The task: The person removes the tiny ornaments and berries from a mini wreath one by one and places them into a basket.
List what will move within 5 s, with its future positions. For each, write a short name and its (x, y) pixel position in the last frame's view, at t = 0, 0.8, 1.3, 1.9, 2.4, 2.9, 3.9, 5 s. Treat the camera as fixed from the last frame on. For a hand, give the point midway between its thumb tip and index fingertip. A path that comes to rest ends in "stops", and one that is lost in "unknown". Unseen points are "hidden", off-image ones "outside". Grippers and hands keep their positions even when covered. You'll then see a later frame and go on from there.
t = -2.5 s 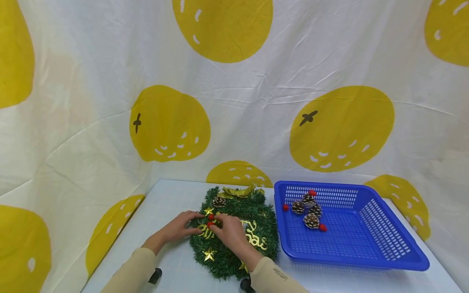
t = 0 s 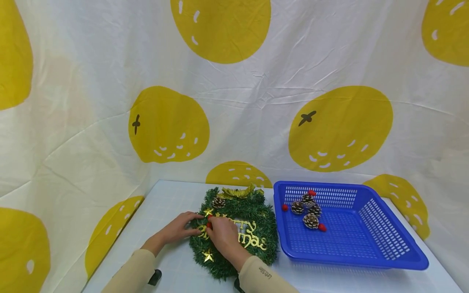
small red berry: (209, 225) (213, 218) (226, 200) (240, 183) (253, 173) (269, 173) (311, 183) hidden
right hand: (205, 230) (210, 221) (223, 202) (236, 184) (250, 174) (268, 175) (308, 186) (312, 187)

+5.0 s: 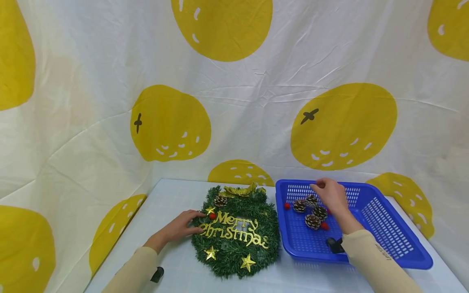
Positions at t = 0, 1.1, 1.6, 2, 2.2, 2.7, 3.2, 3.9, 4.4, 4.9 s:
right hand: (314, 186) (259, 177) (229, 192) (212, 205) (210, 209) (209, 216) (207, 217) (207, 218) (208, 221) (212, 213)

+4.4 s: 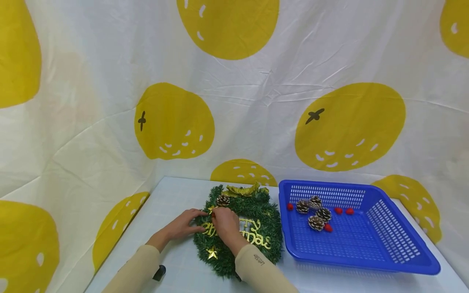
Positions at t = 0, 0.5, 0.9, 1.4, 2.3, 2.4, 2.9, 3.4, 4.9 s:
small red berry: (213, 215) (219, 210) (234, 195) (253, 182) (287, 180) (291, 180) (307, 185) (295, 201) (295, 201)
right hand: (210, 220) (215, 213) (230, 197) (250, 182) (284, 180) (288, 180) (305, 186) (312, 191) (262, 178)

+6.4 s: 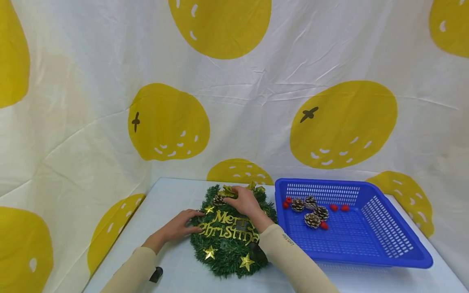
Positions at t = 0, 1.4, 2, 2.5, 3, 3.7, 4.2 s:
white-tipped pine cone: (218, 200) (220, 200) (220, 199) (224, 195) (234, 187) (251, 177) (263, 177)
right hand: (227, 195) (218, 200) (217, 200) (220, 195) (229, 188) (244, 176) (259, 174)

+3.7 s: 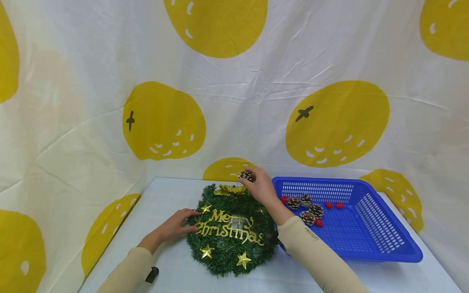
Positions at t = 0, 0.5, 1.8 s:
white-tipped pine cone: (248, 176) (259, 176) (309, 176)
right hand: (241, 175) (255, 173) (308, 175)

